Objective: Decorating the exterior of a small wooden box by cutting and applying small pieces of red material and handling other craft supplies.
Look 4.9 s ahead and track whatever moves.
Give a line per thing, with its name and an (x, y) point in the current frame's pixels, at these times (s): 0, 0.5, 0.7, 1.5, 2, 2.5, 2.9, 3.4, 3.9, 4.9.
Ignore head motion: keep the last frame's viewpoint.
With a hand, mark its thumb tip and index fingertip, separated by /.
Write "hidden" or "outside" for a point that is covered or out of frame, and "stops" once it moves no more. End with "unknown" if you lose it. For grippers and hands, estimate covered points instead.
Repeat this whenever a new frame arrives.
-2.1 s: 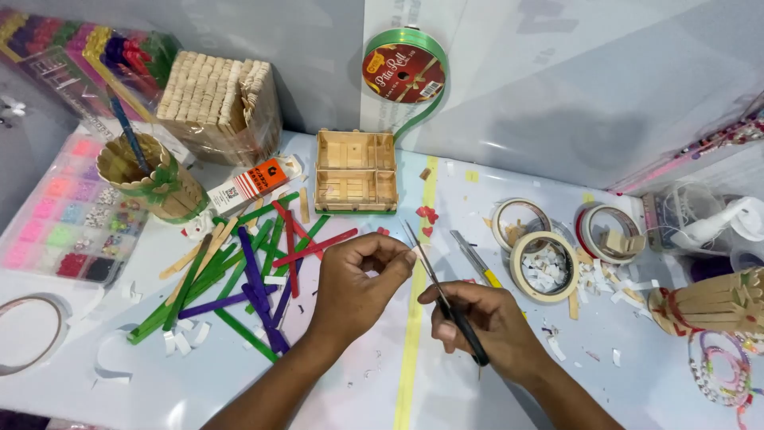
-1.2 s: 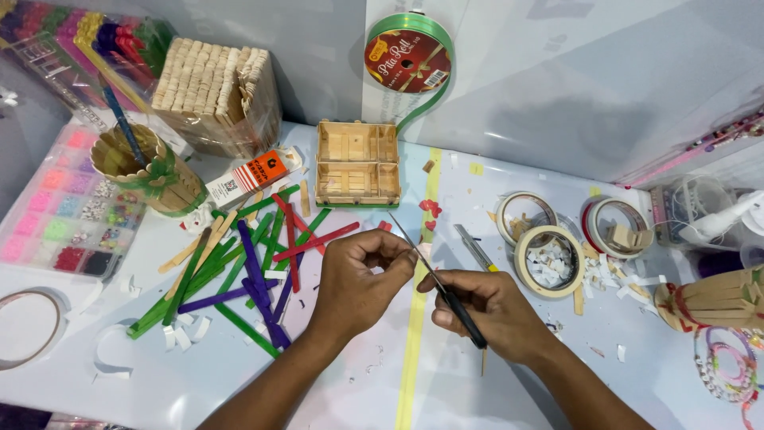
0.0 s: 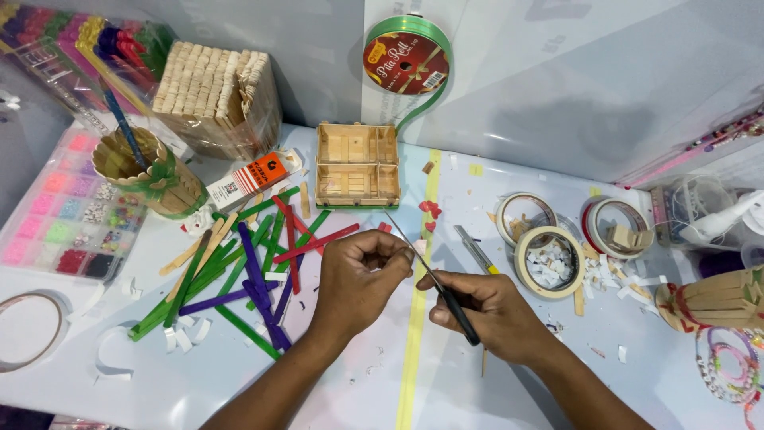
black-handled scissors: (433, 279) (431, 276) (430, 278) (461, 216) (442, 206) (454, 257) (441, 278) (439, 276) (439, 273) (428, 277)
small red cutout with pale backing: (418, 247) (415, 244) (404, 237) (429, 252) (430, 250) (412, 248) (415, 254) (413, 252) (416, 249) (408, 250)
left hand: (409, 256)/(412, 261) (407, 248)/(411, 258) (393, 244)/(403, 246) (421, 259)/(424, 258) (431, 261)/(430, 240) (413, 254)/(390, 198) (418, 258)/(379, 187) (416, 258)/(378, 187) (418, 254)/(387, 191) (403, 260)/(382, 199)
right hand: (429, 314)/(417, 293) (425, 314)/(412, 288) (427, 322)/(413, 290) (430, 255)/(437, 225) (430, 256)/(427, 216) (444, 299)/(430, 265) (439, 320)/(423, 288) (439, 319)/(422, 285) (440, 318)/(423, 284) (423, 314)/(409, 287)

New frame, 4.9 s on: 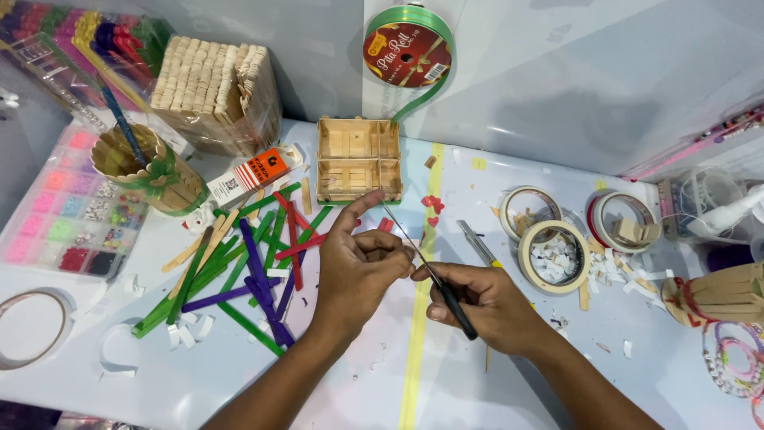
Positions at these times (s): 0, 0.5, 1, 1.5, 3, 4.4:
left hand: (405, 257)/(384, 194) (414, 247)/(386, 192) (414, 250)/(388, 198) (411, 248)/(384, 200) (411, 242)/(387, 200) (415, 248)/(394, 208)
right hand: (426, 311)/(411, 284) (431, 313)/(416, 281) (429, 309)/(414, 281) (427, 305)/(413, 281) (441, 300)/(415, 268) (430, 305)/(407, 269)

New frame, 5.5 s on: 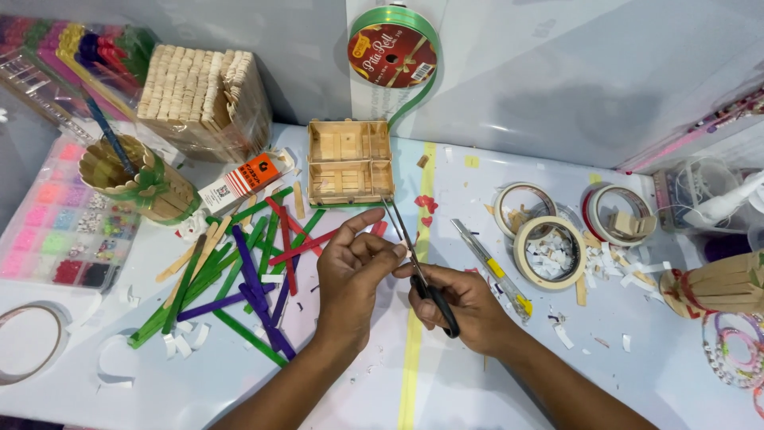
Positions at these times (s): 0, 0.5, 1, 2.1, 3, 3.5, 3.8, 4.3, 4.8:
left hand: (401, 250)/(384, 213) (401, 247)/(381, 211) (404, 249)/(380, 209) (402, 253)/(373, 202) (397, 250)/(370, 197) (398, 246)/(377, 199) (403, 242)/(381, 206) stops
right hand: (421, 305)/(399, 275) (419, 304)/(400, 276) (420, 304)/(405, 271) (425, 311)/(411, 277) (425, 311)/(411, 275) (423, 304)/(413, 267) (421, 308)/(406, 271) (427, 312)/(410, 277) (427, 311)/(410, 278)

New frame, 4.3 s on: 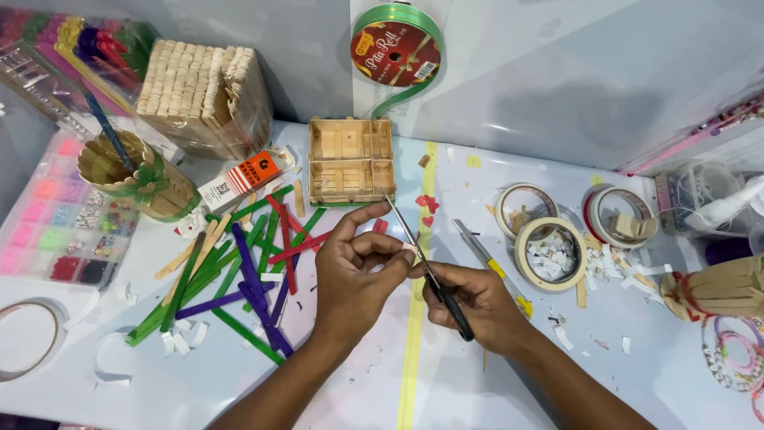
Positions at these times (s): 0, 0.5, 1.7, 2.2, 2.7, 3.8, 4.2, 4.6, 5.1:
left hand: (412, 252)/(390, 212) (408, 249)/(387, 208) (414, 247)/(391, 210) (406, 248)/(385, 213) (410, 255)/(390, 208) (414, 252)/(415, 243) (411, 248)/(416, 246) (412, 248)/(414, 252) (411, 250)/(412, 255)
right hand: (427, 313)/(411, 277) (427, 312)/(411, 278) (428, 308)/(418, 265) (419, 314)/(408, 272) (426, 317)/(410, 277) (422, 310)/(414, 266) (414, 309)/(412, 259) (416, 313)/(407, 264) (419, 316)/(409, 266)

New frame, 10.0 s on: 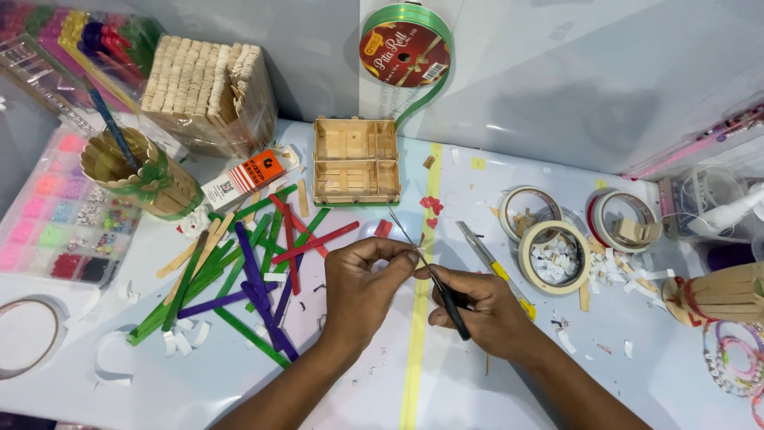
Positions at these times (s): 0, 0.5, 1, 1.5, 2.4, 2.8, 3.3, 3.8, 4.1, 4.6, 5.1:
black-handled scissors: (430, 271) (429, 270) (439, 264) (414, 300) (419, 304) stops
small red cutout with pale backing: (418, 251) (416, 251) (392, 223) (385, 214) (410, 243) (422, 241) (420, 240) (420, 241) (419, 238) (440, 196) (426, 201)
left hand: (416, 254)/(419, 254) (414, 255)/(418, 253) (393, 228)/(390, 218) (380, 221)/(381, 211) (404, 240)/(407, 220) (416, 249)/(404, 215) (419, 247)/(404, 217) (416, 245)/(408, 226) (416, 242)/(407, 221) (370, 217)/(370, 202) (331, 203)/(334, 189)
right hand: (426, 316)/(414, 275) (429, 317)/(419, 271) (437, 307)/(451, 273) (443, 338)/(432, 299) (435, 243)/(433, 237) (446, 240)/(440, 228) (431, 243)/(427, 243) (429, 238)/(423, 242) (422, 244)/(420, 248) (447, 195)/(440, 203) (436, 203)/(431, 211)

